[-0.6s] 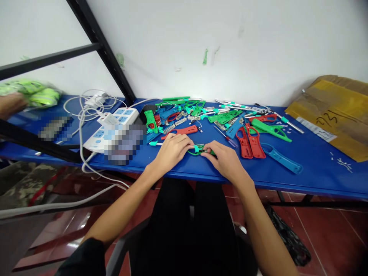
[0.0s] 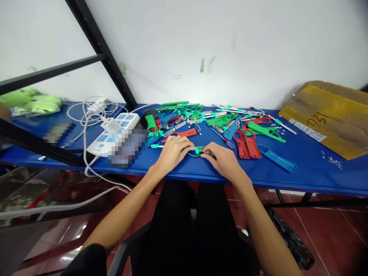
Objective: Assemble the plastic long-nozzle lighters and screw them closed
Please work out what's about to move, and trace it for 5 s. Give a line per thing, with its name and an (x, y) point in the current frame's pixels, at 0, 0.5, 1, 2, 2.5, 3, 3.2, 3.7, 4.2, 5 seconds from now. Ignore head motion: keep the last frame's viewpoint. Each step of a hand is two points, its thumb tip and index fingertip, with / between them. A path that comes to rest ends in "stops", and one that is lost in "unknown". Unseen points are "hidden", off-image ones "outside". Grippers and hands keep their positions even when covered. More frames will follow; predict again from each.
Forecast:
left hand: (194, 146)/(193, 149) (189, 148)/(194, 148) (192, 147)/(193, 148) (194, 157)/(193, 147) (194, 158)/(192, 150) (193, 158)/(192, 146) (191, 156)/(191, 146) (186, 147)/(189, 149) (185, 149)/(191, 150) (186, 154)/(188, 149)
right hand: (202, 154)/(203, 154) (202, 154)/(195, 149) (202, 155)/(195, 149) (205, 154)/(200, 154) (212, 157)/(201, 154) (214, 159)/(201, 152) (207, 157)/(200, 147) (199, 157)/(194, 149) (198, 156)/(194, 151) (199, 154)/(197, 148)

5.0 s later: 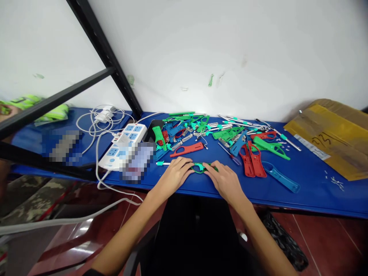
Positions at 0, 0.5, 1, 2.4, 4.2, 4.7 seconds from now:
left hand: (194, 171)/(196, 165) (195, 172)/(195, 165) (197, 174)/(197, 164) (197, 174)/(199, 160) (214, 140)/(215, 135) (213, 139)/(214, 134)
right hand: (207, 171)/(203, 164) (205, 170)/(204, 166) (205, 171)/(202, 166) (229, 150)/(224, 143) unknown

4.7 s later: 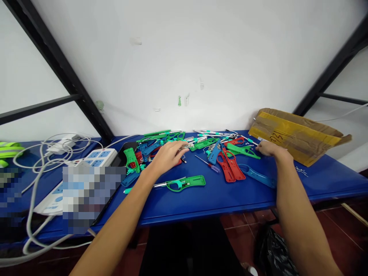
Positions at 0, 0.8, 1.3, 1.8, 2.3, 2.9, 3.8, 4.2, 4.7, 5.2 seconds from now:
left hand: (188, 150)/(188, 146) (187, 145)/(187, 144) (184, 142)/(186, 144) (188, 145)/(188, 143) stops
right hand: (249, 140)/(252, 138) (191, 140)/(192, 139) (189, 142)/(190, 142) (191, 142)/(190, 143) (190, 142)/(190, 144) (192, 142)/(189, 144) (192, 143)/(190, 145) (193, 142)/(191, 145) (195, 141)/(191, 145) (191, 142)/(189, 143)

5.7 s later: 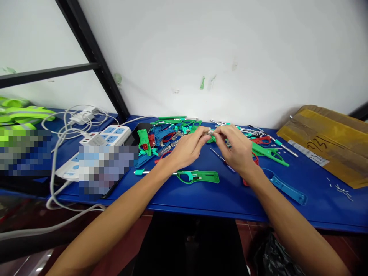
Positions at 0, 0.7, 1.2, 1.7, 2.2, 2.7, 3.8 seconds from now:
clear lighter fuel tank: (208, 133) (209, 134) (210, 132) (202, 135) (211, 142) (210, 163) (209, 169)
left hand: (210, 136)/(211, 136) (210, 136)/(210, 136) (210, 134)/(213, 136) (206, 135)/(202, 132) (208, 150)/(212, 139) (198, 177)/(195, 173) (193, 172)/(192, 173)
right hand: (215, 135)/(212, 137) (215, 134)/(212, 137) (208, 139)/(204, 133) (207, 134)/(199, 138) (211, 132)/(206, 130) (208, 165)/(206, 166) (202, 174)/(201, 172)

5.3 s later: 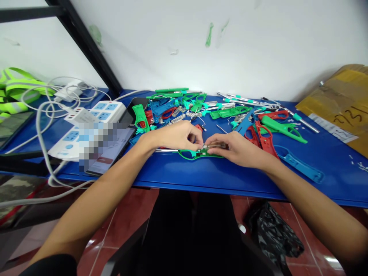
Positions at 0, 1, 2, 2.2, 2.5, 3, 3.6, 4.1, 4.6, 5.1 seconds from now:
clear lighter fuel tank: (215, 146) (214, 148) (211, 150) (210, 150) (211, 152) (209, 150) (211, 152) (213, 151) (207, 156) (212, 158)
left hand: (201, 149)/(199, 150) (197, 161)/(201, 148) (196, 157)/(194, 149) (195, 158)/(189, 150) (196, 158)/(191, 151) (197, 159)/(194, 151) (198, 160)/(198, 149) (199, 160)/(198, 147) (192, 163)/(199, 155) (178, 149)/(174, 132)
right hand: (207, 151)/(204, 149) (208, 151)/(204, 149) (212, 147)/(199, 150) (211, 148)/(199, 151) (210, 148)/(201, 151) (211, 149)/(202, 153) (211, 149)/(201, 153) (210, 150)/(203, 152) (214, 160)/(204, 153) (219, 161)/(214, 155)

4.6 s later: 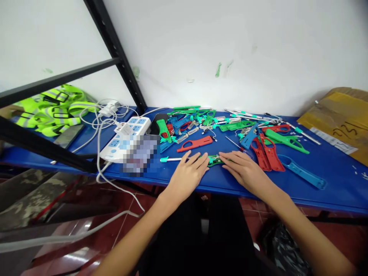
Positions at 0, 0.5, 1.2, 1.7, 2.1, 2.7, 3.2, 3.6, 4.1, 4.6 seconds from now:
green lighter body with metal nozzle: (210, 160) (209, 161) (211, 162) (212, 163) (212, 168) (215, 163) (210, 167) stops
green lighter cover shell: (285, 140) (285, 140) (279, 137) (323, 143) (230, 157) (226, 169) (220, 166) (223, 165) (222, 165) (220, 165)
clear lighter fuel tank: (220, 159) (225, 160) (230, 164) (230, 164) (230, 164) hidden hidden hidden hidden hidden
left hand: (206, 168)/(211, 161) (196, 155)/(193, 142) (200, 162)/(203, 158) (197, 163)/(202, 161) (201, 167)/(203, 152) (204, 169)/(210, 159) (210, 171)/(209, 160) (209, 171)/(211, 158) (209, 171)/(211, 162) (208, 170)/(208, 163)
right hand: (225, 165)/(216, 159) (229, 166)/(225, 161) (273, 137)/(274, 131) (312, 128)/(334, 114) (242, 145)/(252, 149) (232, 175)/(230, 164) (227, 169)/(223, 160) (232, 168)/(227, 159) (232, 169)/(227, 161) (231, 169)/(226, 162)

